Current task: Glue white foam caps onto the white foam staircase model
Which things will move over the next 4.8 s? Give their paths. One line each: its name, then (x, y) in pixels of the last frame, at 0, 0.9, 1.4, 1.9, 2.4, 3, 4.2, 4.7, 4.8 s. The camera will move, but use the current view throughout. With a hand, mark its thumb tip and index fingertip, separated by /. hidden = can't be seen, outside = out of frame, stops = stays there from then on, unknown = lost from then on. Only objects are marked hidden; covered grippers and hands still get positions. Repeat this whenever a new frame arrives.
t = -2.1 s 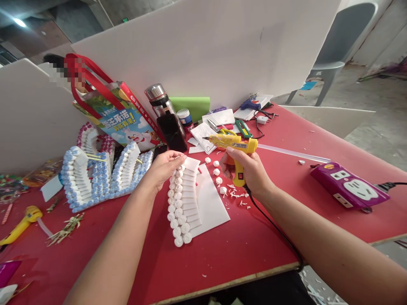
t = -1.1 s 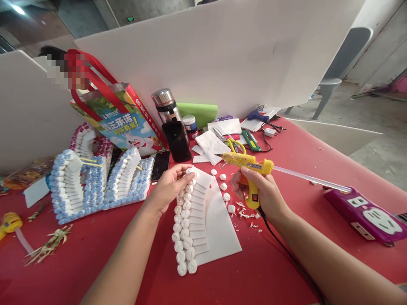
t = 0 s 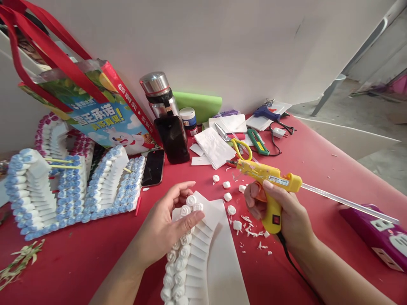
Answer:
yellow hot glue gun: (272, 185) (287, 171) (292, 169) (293, 169) (288, 172) stops
white foam staircase model: (198, 257) (194, 257) (205, 281) stops
white foam cap: (237, 225) (237, 225) (229, 215) (218, 202) (206, 187) (202, 191) (201, 192) (226, 193) (240, 206)
left hand: (200, 211)/(194, 185) (202, 211)/(198, 178) (244, 242)/(251, 241) (247, 249)/(256, 252) (214, 193)/(211, 188) (212, 194)/(209, 191) (205, 194)/(206, 190) (233, 204)/(231, 194) (247, 212)/(247, 201)
right hand: (264, 182)/(256, 198) (282, 168)/(271, 183) (286, 165)/(273, 178) (287, 165)/(274, 177) (282, 167)/(271, 179) (280, 168)/(268, 179) (276, 169)/(266, 181) stops

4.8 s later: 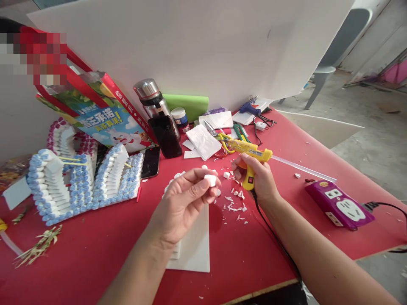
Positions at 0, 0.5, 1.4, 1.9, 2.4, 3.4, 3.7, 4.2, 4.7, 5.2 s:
yellow hot glue gun: (251, 156) (246, 162) (213, 150) (194, 150) (195, 147) (193, 148) (192, 151) stops
white foam cap: (211, 180) (224, 183) (156, 156) (163, 155) (167, 156) (167, 156) (169, 157) stops
left hand: (211, 181)/(214, 176) (224, 181)/(227, 176) (156, 157)/(158, 148) (160, 158)/(161, 151) (164, 159)/(165, 153) (164, 159)/(166, 154) stops
right hand: (243, 155)/(237, 164) (227, 180)/(231, 177) (197, 157)/(202, 170) (177, 154)/(195, 171) (177, 154)/(196, 169) (174, 154)/(189, 170) (175, 154)/(190, 173) (174, 153)/(192, 172) (172, 153)/(187, 169) (170, 154)/(184, 166)

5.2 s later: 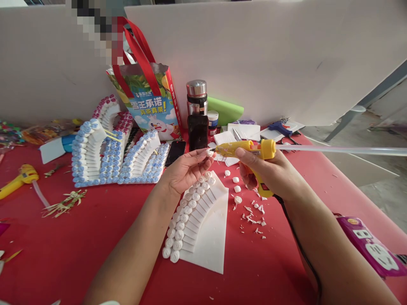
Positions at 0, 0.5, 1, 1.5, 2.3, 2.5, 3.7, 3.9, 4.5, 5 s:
yellow hot glue gun: (253, 152) (253, 152) (253, 152) (254, 151) (255, 151) (259, 149) (268, 166) stops
left hand: (206, 155)/(209, 150) (206, 155)/(209, 151) (205, 154)/(207, 150) (205, 154)/(208, 149) (204, 153)/(207, 148) (205, 154)/(208, 149) (213, 158)/(215, 153) stops
right hand: (234, 149)/(231, 164) (235, 148)/(243, 171) (234, 149)/(247, 174) (235, 148)/(252, 175) (235, 148)/(248, 174) (240, 145)/(254, 173) (257, 157)/(248, 173) (256, 157)/(247, 174) (255, 158)/(247, 173) (255, 159)/(249, 177)

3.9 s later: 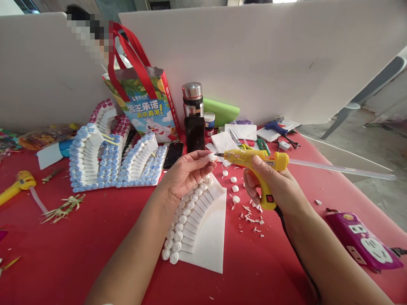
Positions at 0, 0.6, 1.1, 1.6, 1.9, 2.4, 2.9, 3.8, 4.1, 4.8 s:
yellow hot glue gun: (262, 165) (262, 166) (262, 166) (268, 165) (292, 180) (290, 191) stops
white foam cap: (212, 158) (212, 157) (212, 155) (209, 151) (207, 149) (220, 159) (231, 169) (252, 213) (246, 213) (217, 171)
left hand: (210, 160)/(211, 154) (209, 159)/(211, 153) (208, 158)/(209, 152) (205, 154)/(205, 149) (205, 151)/(204, 147) (223, 162)/(218, 155) (230, 173)/(236, 166) (247, 212)/(270, 205) (241, 213)/(264, 204) (207, 175)/(208, 172)
right hand: (250, 157)/(243, 174) (250, 158)/(242, 173) (249, 159)/(245, 177) (258, 157)/(251, 176) (280, 172)/(273, 181) (279, 186)/(279, 194) (284, 206)/(284, 191) (261, 218)/(253, 209) (247, 218)/(250, 214) (217, 174)/(219, 170)

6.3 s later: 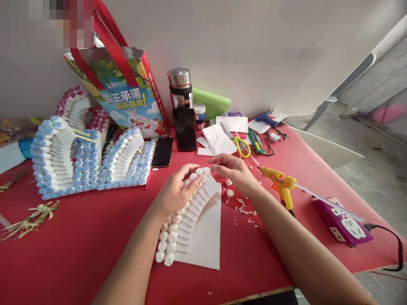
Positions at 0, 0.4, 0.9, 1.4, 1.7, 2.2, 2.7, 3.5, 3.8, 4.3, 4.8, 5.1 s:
white foam staircase model: (190, 219) (190, 219) (192, 218) (195, 218) (194, 216) (194, 215) (193, 216) (190, 211) (191, 203) (182, 205) (178, 206) (181, 208)
white foam cap: (207, 171) (201, 171) (207, 171) (208, 169) (207, 170) (203, 168) (203, 169) (196, 162) (187, 156) (168, 160) (168, 161) (180, 160)
left hand: (203, 176)/(202, 168) (204, 176)/(203, 170) (205, 166)/(204, 168) (217, 164)/(212, 165) (216, 165)/(210, 163) (206, 155)/(206, 162) (212, 166)/(206, 162) (203, 164)/(197, 158) (195, 155)/(188, 152) (166, 169)/(167, 164) (129, 201)/(144, 192) (131, 194)/(153, 191)
right hand: (214, 165)/(211, 164) (207, 169)/(207, 170) (222, 155)/(215, 160) (221, 158)/(218, 164) (221, 158)/(217, 163) (221, 158)/(218, 164) (221, 160)/(218, 164) (246, 149)/(237, 153) (225, 162)/(222, 159) (224, 171)/(220, 171) (210, 200)/(210, 193) (206, 229)/(209, 225)

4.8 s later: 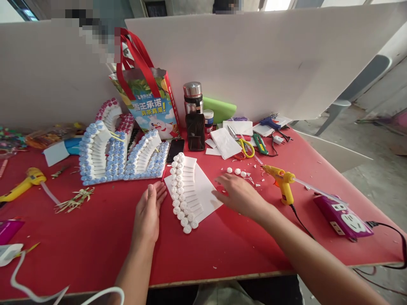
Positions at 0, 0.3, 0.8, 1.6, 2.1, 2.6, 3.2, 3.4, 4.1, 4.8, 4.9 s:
white foam staircase model: (189, 191) (191, 194) (188, 194) (192, 193) (193, 191) (192, 189) (198, 191) (201, 191) (205, 192) (200, 188) (199, 189)
white foam cap: (181, 156) (191, 156) (209, 163) (215, 167) (214, 164) (214, 166) hidden hidden hidden hidden hidden
left hand: (152, 184)/(162, 181) (153, 179)/(168, 180) (165, 212)/(146, 196) (186, 228)/(168, 207) (186, 229)/(177, 214) (173, 219)/(172, 207) (172, 214)/(173, 201) (173, 204)/(175, 192) (208, 215)/(196, 196) (199, 216)/(191, 198) (200, 216)/(191, 198)
right hand: (216, 189)/(216, 185) (212, 214)/(215, 212) (222, 205)/(219, 203) (225, 209)/(225, 208) (226, 202)/(226, 204) (226, 201)/(227, 208) (227, 204)/(227, 202) (225, 208)/(231, 211) (215, 212)/(216, 219) (222, 208)/(218, 208) (222, 208)/(220, 211)

